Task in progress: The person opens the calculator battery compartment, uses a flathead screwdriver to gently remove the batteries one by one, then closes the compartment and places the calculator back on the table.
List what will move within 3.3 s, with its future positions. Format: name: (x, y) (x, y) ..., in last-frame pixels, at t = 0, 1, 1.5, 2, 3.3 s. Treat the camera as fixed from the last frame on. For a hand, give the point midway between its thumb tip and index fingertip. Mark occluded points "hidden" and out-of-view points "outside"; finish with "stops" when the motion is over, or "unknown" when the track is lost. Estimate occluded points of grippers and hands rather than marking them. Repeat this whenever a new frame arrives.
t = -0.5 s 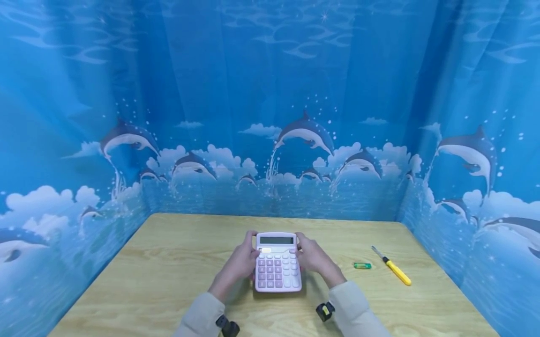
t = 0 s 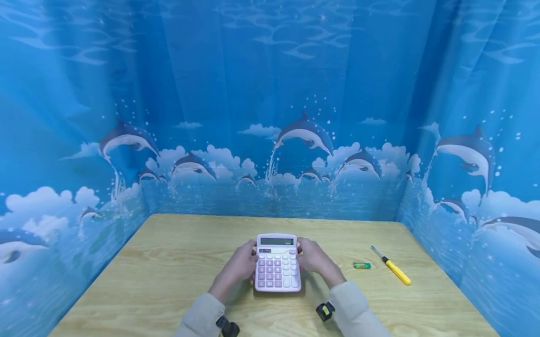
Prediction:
left hand: (258, 250) (256, 259) stops
right hand: (296, 249) (293, 254) stops

